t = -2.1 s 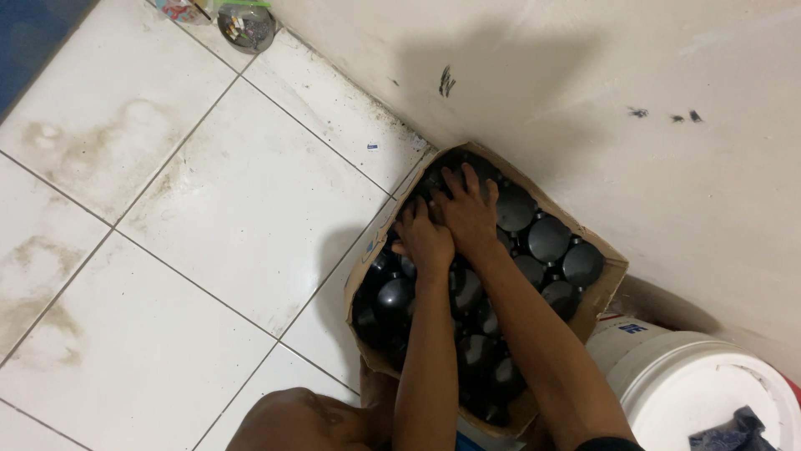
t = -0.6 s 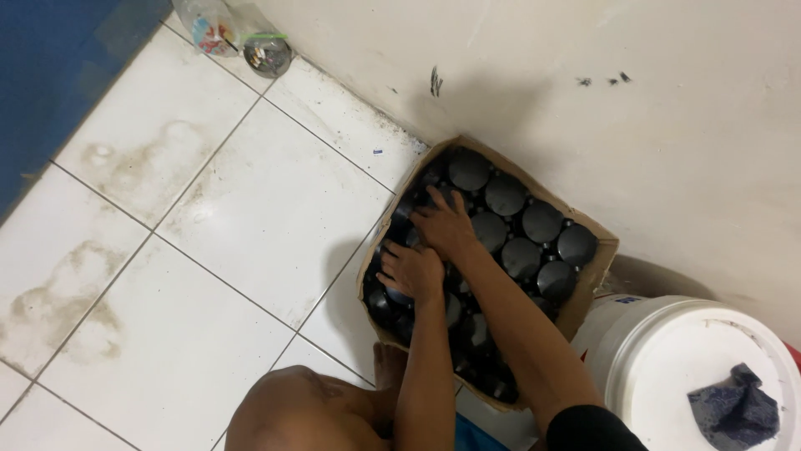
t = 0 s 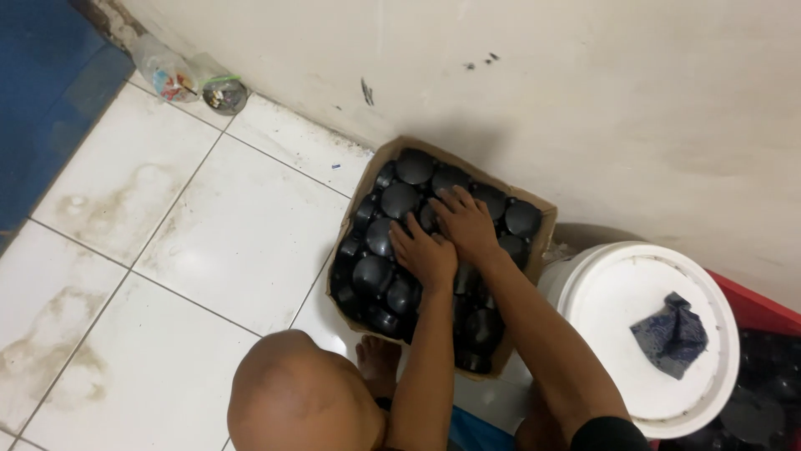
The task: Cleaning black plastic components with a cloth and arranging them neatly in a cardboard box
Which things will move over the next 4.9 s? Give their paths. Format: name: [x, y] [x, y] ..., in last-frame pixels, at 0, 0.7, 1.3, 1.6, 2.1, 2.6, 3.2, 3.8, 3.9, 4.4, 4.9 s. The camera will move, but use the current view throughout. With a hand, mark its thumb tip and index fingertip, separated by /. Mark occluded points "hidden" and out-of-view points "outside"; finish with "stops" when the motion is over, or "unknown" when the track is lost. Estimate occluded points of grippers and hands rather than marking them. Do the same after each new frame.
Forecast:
left hand: [430, 237]/[408, 215] [684, 321]/[708, 278] [799, 429]/outside [738, 423]/[745, 394] [754, 437]/outside [746, 424]/[800, 396] [710, 434]/[708, 400] [752, 368]/outside [748, 373]/outside [741, 389]/[778, 372] [706, 423]/[738, 405]
right hand: [437, 229]/[433, 204] [692, 300]/[695, 276] outside [761, 442]/[767, 429] outside outside [737, 406]/[726, 393] outside [798, 393]/outside [772, 400]/[794, 392] [733, 431]/[762, 423]

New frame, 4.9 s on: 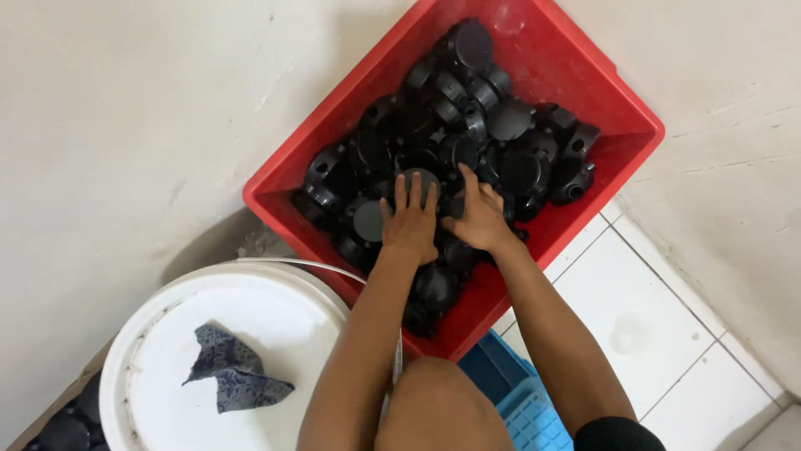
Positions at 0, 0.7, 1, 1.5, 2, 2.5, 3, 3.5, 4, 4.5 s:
dark blue patterned cloth: [235, 375] [235, 375] [235, 375] [235, 375] [236, 361] [181, 400] [159, 418] [156, 411] [154, 416] [175, 430]
round black plastic component: hidden [436, 272] [400, 300] outside outside [176, 449] outside outside outside outside
left hand: [425, 247]/[430, 186] [409, 291]/[393, 253] [367, 317]/[349, 279] outside outside outside/[114, 450] outside outside outside outside/[95, 445]
right hand: [445, 220]/[460, 168] [439, 255]/[445, 226] [413, 271]/[403, 242] outside/[169, 415] [229, 358]/[239, 340] [180, 416]/[188, 387] outside/[143, 434] outside/[149, 427] outside/[148, 435] outside

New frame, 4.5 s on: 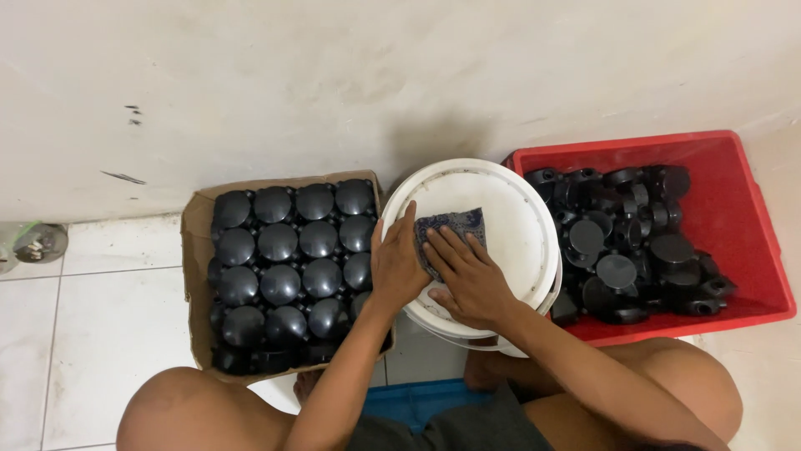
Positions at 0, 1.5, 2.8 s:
right hand: [427, 288]/[426, 242] [439, 281]/[436, 238] [439, 269]/[439, 229]

